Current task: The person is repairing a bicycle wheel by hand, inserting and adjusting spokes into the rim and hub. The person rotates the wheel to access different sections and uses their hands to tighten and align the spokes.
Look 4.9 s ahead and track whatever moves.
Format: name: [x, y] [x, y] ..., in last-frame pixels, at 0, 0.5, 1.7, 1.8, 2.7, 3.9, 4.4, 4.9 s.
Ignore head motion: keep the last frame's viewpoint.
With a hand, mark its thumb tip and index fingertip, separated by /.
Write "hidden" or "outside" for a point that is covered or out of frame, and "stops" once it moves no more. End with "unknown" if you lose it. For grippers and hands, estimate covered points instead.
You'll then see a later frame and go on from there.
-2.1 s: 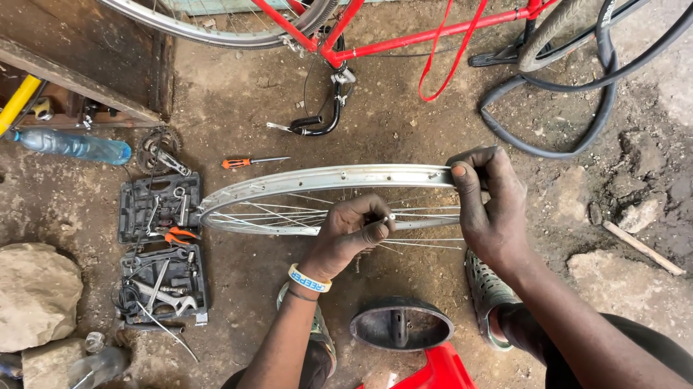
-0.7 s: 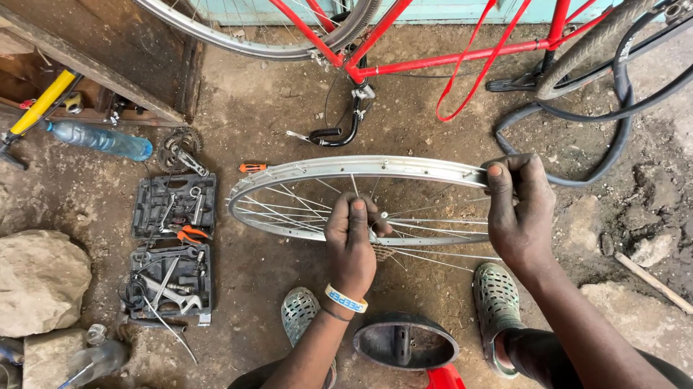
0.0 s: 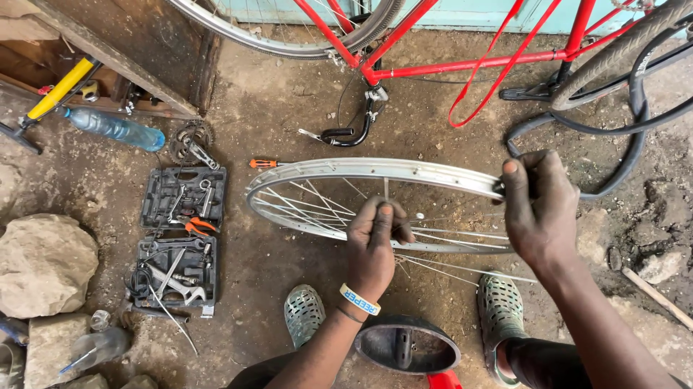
silver spoked bicycle wheel without tire: [386, 209] [397, 214] [406, 213] [406, 214] [396, 217] [362, 211] [376, 230] [408, 255]
left hand: [388, 209]/[405, 220] [393, 220]/[410, 230] [393, 214]/[410, 227] [390, 210]/[406, 224] [392, 209]/[405, 223] [397, 223]/[421, 211] [396, 198]/[399, 198] [415, 205]/[409, 198]
right hand: [511, 164]/[517, 177] [517, 172]/[516, 187] [537, 172]/[535, 187] [537, 172]/[535, 189] [524, 178]/[528, 195] [459, 217]/[444, 204] [392, 187]/[391, 186] [394, 196]/[380, 198]

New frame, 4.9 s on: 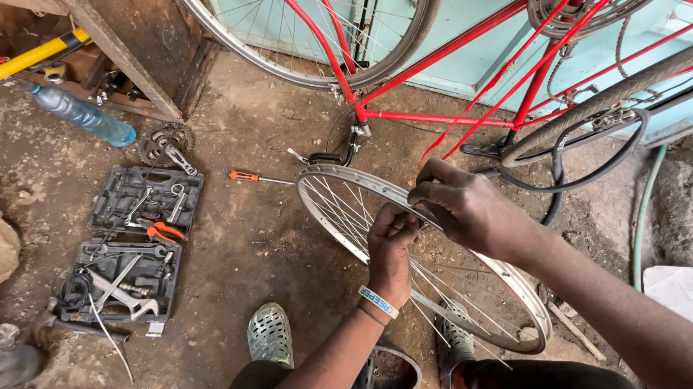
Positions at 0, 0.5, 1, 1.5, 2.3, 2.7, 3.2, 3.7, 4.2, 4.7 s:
silver spoked bicycle wheel without tire: [418, 257] [403, 250] [350, 216] [344, 217] [349, 217] [352, 217] stops
left hand: [417, 219]/[413, 213] [410, 211]/[409, 208] [397, 217]/[403, 213] [389, 214]/[393, 207] stops
right hand: [423, 201]/[410, 202] [415, 200]/[403, 202] [407, 204]/[383, 199] [400, 209]/[390, 209] [402, 207]/[394, 201] [398, 207]/[393, 201] [403, 204]/[398, 200] [402, 207]/[396, 200] [408, 205]/[399, 196] [411, 199]/[398, 193]

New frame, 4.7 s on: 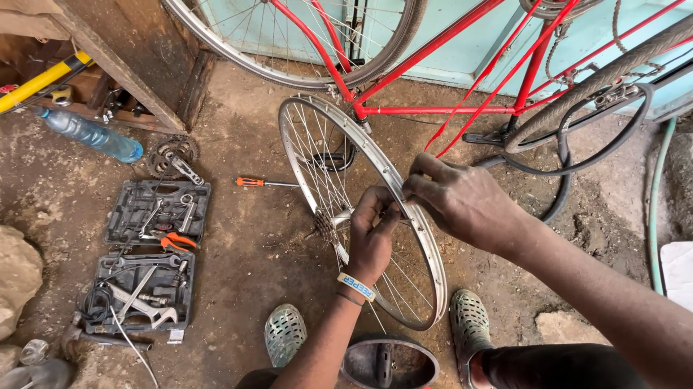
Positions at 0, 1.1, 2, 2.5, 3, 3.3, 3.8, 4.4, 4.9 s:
right hand: [413, 193]/[400, 188] [421, 200]/[410, 194] [419, 200]/[410, 196] [412, 200]/[404, 199] [412, 199]/[404, 197] [413, 199]/[403, 196] [412, 200]/[407, 197] [415, 205]/[407, 198] [419, 197]/[413, 198]

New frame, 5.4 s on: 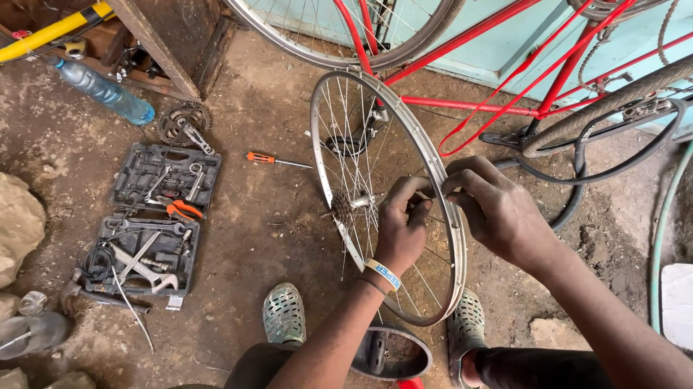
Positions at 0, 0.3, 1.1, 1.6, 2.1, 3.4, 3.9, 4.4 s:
silver spoked bicycle wheel without tire: [384, 198] [385, 196] [396, 194] [408, 191] [390, 183] [384, 202] [371, 185] [379, 196]
left hand: [423, 200]/[437, 190] [426, 198]/[439, 188] [441, 214]/[429, 209] [442, 233]/[438, 222] [437, 220]/[448, 204] [436, 193]/[417, 206] [423, 194]/[414, 214] [418, 201]/[409, 217]
right hand: [449, 194]/[443, 189] [451, 197]/[443, 188] [468, 191]/[464, 184] [490, 196]/[486, 191] [496, 183]/[492, 182] [494, 159]/[484, 186] [489, 158]/[481, 180] [463, 182]/[470, 201]

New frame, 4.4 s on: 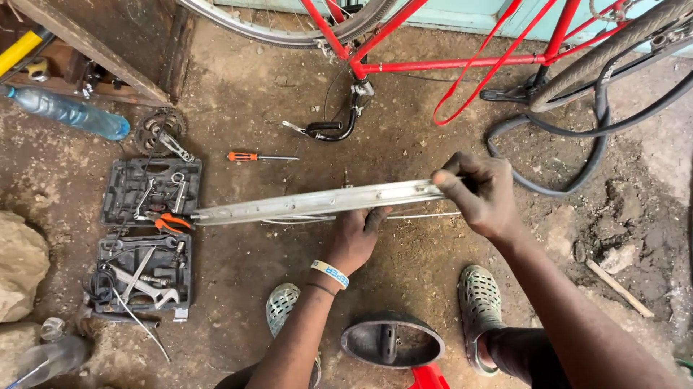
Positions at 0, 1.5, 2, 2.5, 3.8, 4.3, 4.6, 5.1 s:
silver spoked bicycle wheel without tire: [341, 201] [346, 214] [340, 209] [341, 191] [357, 208] [368, 194] [371, 195] [380, 206]
black oval parts tray: [392, 340] [392, 340] [392, 340] [392, 340] [392, 340] [392, 340] [391, 340] [383, 304]
left hand: [389, 199]/[386, 216] [397, 205]/[395, 220] [399, 203]/[398, 214] [397, 194]/[407, 196] [389, 202]/[399, 205] [390, 195]/[404, 201] [390, 196]/[403, 196] [402, 205]/[415, 207]
right hand: [429, 178]/[443, 197] [400, 207]/[416, 206] [404, 190]/[421, 199] [417, 172]/[426, 186] [401, 352]/[402, 346] [390, 339]/[393, 331] [389, 344]/[400, 340] [388, 309]/[387, 314]

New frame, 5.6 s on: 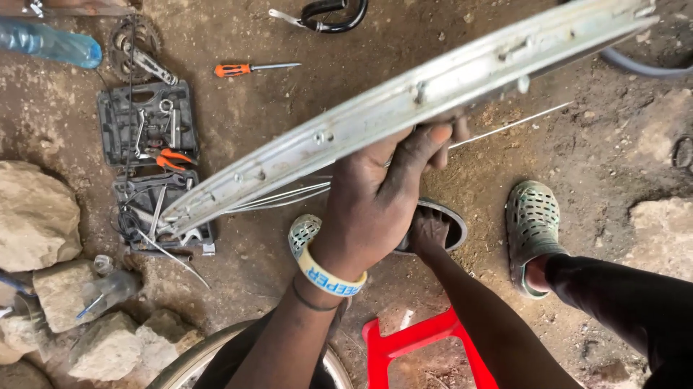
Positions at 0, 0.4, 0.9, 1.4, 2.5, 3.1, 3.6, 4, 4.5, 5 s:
silver spoked bicycle wheel without tire: [406, 119] [401, 164] [421, 171] [427, 234] [429, 149] [440, 122] [457, 124] [473, 125] [445, 115] [440, 147]
left hand: [441, 133]/[465, 132] [442, 195]/[455, 216] [494, 208]/[497, 220] [542, 247]/[543, 250] [459, 163]/[480, 156] [439, 121]/[414, 124] [484, 135]/[491, 131] [503, 144]/[509, 144] [429, 119]/[454, 83] [451, 156]/[512, 110]
right hand: [411, 224]/[416, 221] [410, 208]/[414, 211] [416, 224]/[417, 225] [433, 247]/[441, 253] [635, 150]/[624, 142] outside outside outside outside [493, 175]/[536, 118]

